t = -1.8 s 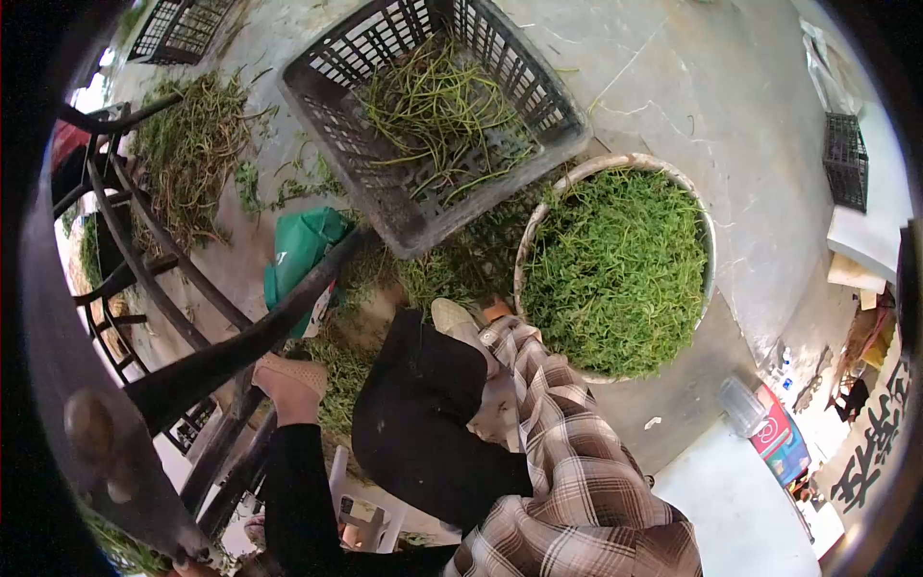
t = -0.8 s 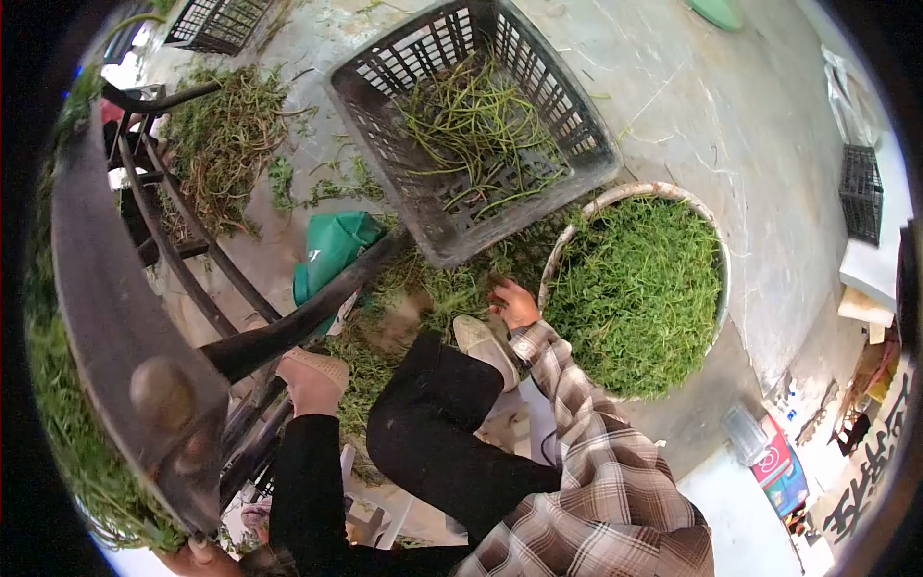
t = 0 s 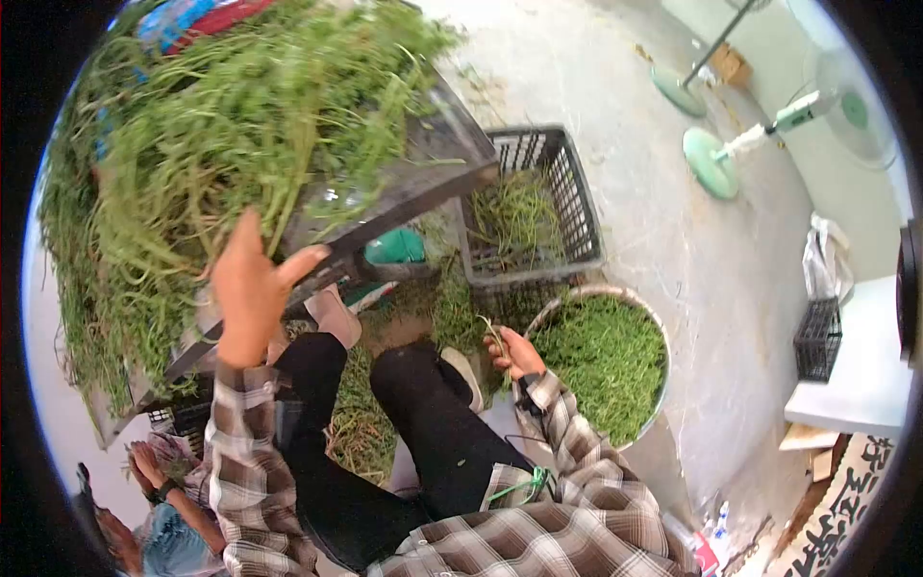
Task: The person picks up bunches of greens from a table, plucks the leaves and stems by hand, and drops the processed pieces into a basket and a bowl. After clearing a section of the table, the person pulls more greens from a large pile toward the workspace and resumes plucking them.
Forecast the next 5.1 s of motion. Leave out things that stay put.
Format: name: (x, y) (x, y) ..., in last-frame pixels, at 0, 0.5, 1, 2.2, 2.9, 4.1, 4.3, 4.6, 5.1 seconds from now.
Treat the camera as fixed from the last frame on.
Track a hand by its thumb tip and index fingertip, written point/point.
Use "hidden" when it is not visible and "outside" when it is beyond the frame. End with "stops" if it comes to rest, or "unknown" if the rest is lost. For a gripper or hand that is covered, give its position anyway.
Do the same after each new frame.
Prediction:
bunch of leafy green stalks: (281, 209) (135, 227) (152, 216) (159, 225) (132, 238) (171, 239) (180, 234) (162, 242) (138, 217)
small thin green sprig: (495, 335) (457, 287) (227, 243) (268, 211) hidden hidden hidden hidden hidden
long bare green stem: hidden hidden hidden (221, 322) (224, 362) (291, 340) (296, 350) (313, 263) hidden
left hand: (313, 250)/(259, 217) (154, 246)/(186, 253) (158, 251)/(195, 242) (166, 247)/(201, 240) (142, 246)/(166, 240) (190, 240)/(209, 225) (204, 236)/(222, 227) (179, 237)/(201, 228) (133, 248)/(189, 235)
right hand: (504, 326)/(491, 330) (473, 298)/(452, 318) (223, 241)/(233, 264) (278, 223)/(249, 167) (236, 289)/(221, 245) (336, 303)/(336, 272) (239, 313)/(249, 314) (359, 313)/(353, 302) (577, 227)/(583, 203)

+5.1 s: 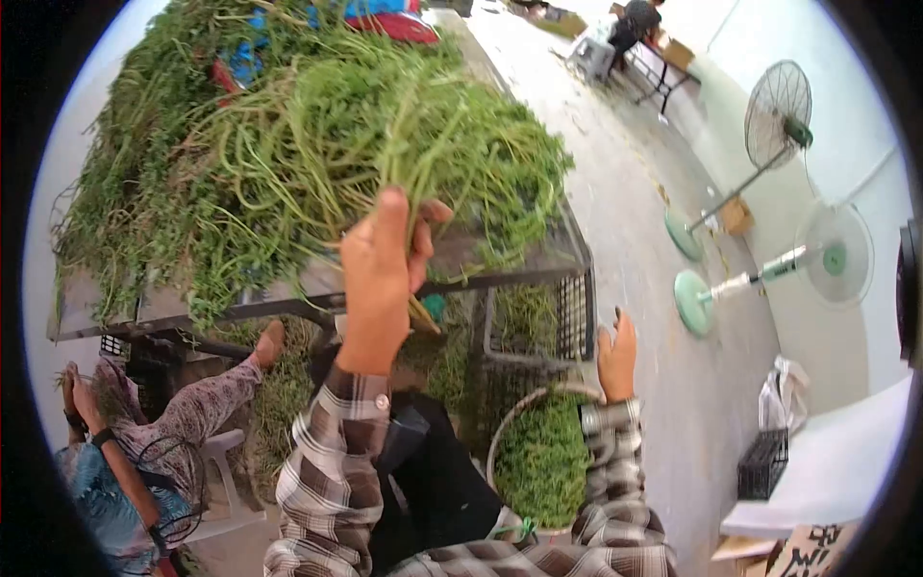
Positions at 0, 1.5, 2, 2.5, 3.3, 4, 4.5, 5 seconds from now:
bunch of leafy green stalks: (407, 166) (355, 162) (361, 166) (331, 171) (323, 169) (356, 168) (368, 175) (387, 182)
handful of plucked leaf tips: hidden hidden hidden (575, 157) (529, 169) (563, 161) (582, 157) (584, 155)
left hand: (399, 186)/(438, 213) (371, 197)/(385, 197) (380, 197)/(394, 195) (347, 199)/(368, 196) (337, 197)/(362, 204) (366, 198)/(396, 227) (377, 208)/(403, 237) (401, 212)/(423, 242)
right hand: (612, 323)/(620, 309) (449, 203)/(438, 205) (468, 190)/(469, 159) (582, 127)/(573, 131) (527, 174)/(512, 171) (444, 169)/(449, 150) (594, 119)/(581, 132) (500, 163)/(493, 122)

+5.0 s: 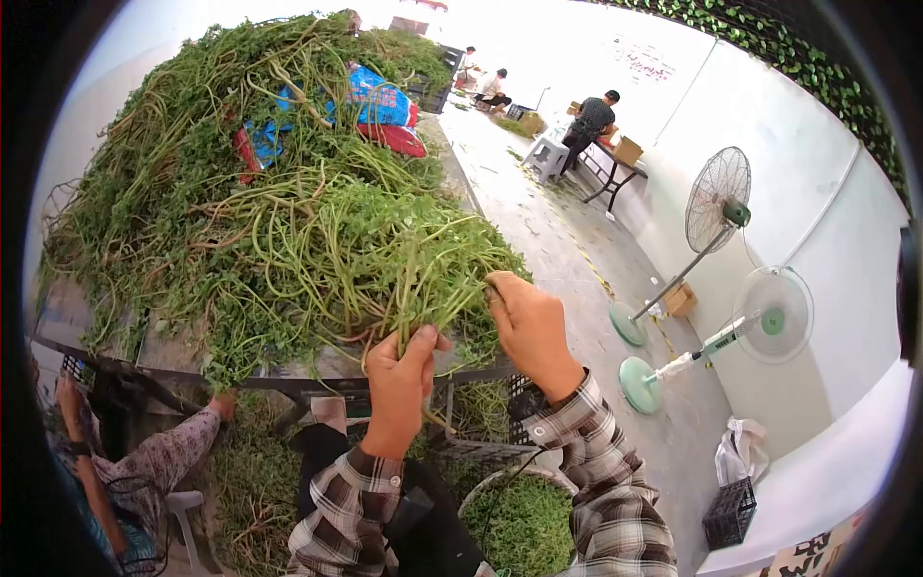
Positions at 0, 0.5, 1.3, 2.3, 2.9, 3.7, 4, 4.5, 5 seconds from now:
bunch of leafy green stalks: (418, 303) (412, 303) (400, 303) (431, 323) (432, 324) (441, 321) (401, 300) (411, 304) (395, 293)
small tuft of green leaves: hidden hidden hidden hidden hidden hidden (571, 319) (600, 322) (621, 325)
left hand: (429, 326)/(440, 347) (423, 328)/(435, 350) (400, 330)/(432, 343) (422, 356)/(439, 355) (434, 362)/(450, 385) (445, 350)/(451, 376) (401, 327)/(411, 352) (421, 332)/(427, 354) (406, 326)/(416, 352)
right hand: (493, 294)/(491, 265) (549, 283)/(539, 294) (575, 461)/(579, 446) (489, 367)/(479, 283) (471, 360)/(450, 314) (552, 261)/(554, 273) (571, 285)/(553, 286) (471, 315)/(465, 324) (623, 340)/(617, 350)

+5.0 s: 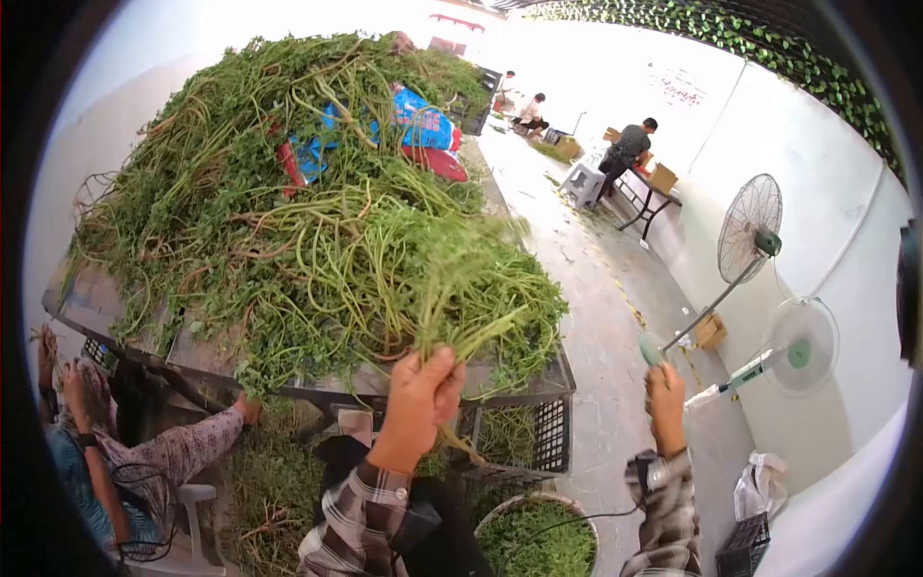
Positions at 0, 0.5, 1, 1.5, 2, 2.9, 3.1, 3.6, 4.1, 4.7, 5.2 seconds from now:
bunch of leafy green stalks: (440, 317) (452, 334) (472, 341) (473, 342) (463, 340) (484, 332) (483, 335) (441, 324) hidden hidden (429, 343)
left hand: (448, 349)/(456, 375) (438, 341)/(452, 360) (459, 353)/(469, 370) (459, 351)/(469, 367) (450, 348)/(462, 364) (491, 356)/(469, 363) (484, 358)/(467, 360) (440, 350)/(425, 338) (417, 400)/(417, 407) (403, 395)/(404, 403) (425, 364)/(415, 347)
right hand: (653, 371)/(646, 381) (605, 521)/(602, 527) (562, 549)/(564, 543) (538, 558)/(536, 555) (534, 560)/(532, 561) (503, 537)/(501, 537) (481, 523)/(479, 528) (433, 492)/(435, 492) (421, 497)/(427, 489) (414, 506)/(418, 503) (457, 474)/(455, 473)

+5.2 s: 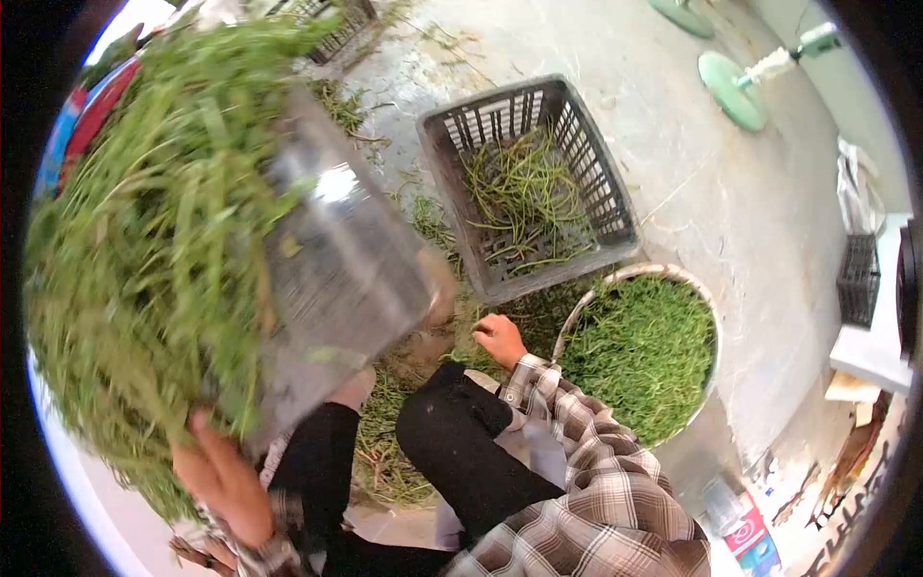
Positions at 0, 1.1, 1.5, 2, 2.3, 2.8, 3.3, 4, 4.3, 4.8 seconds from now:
bunch of leafy green stalks: (195, 368) (125, 539) (114, 523) (125, 551) hidden hidden hidden hidden hidden hidden
left hand: (203, 424)/(184, 407) outside/(160, 559) (142, 557)/(138, 531) outside/(152, 563) unknown
right hand: (477, 336)/(477, 329) outside outside/(139, 570) unknown

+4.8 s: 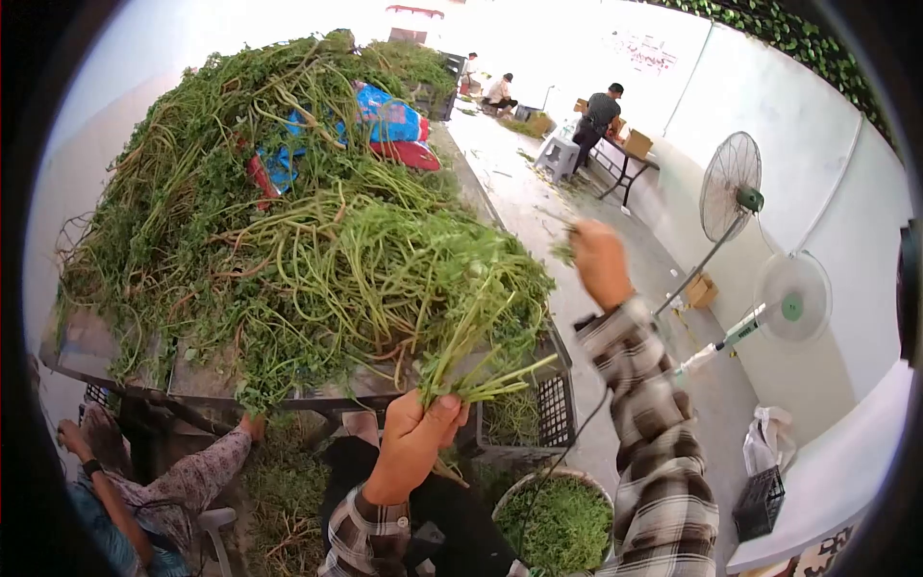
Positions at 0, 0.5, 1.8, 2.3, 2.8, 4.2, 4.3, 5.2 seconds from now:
bunch of leafy green stalks: (461, 361) (401, 346) (450, 360) (480, 367) (481, 372) (484, 351) (470, 355) (478, 357)
handful of leafy sprig tips: (564, 245) (522, 322) hidden hidden hidden hidden hidden hidden
left hand: (449, 390)/(460, 414) (430, 368)/(432, 378) (464, 384)/(462, 400) (501, 398)/(498, 410) (500, 403)/(498, 403) (472, 396)/(465, 384) (467, 395)/(459, 385) (474, 382)/(473, 410)
right hand: (574, 238)/(575, 237) (535, 289)/(525, 302) (512, 424)/(511, 416) (597, 481)/(600, 475) (512, 402)/(498, 384) (549, 352)/(538, 358) (609, 326)/(597, 336) (610, 507)/(613, 503)

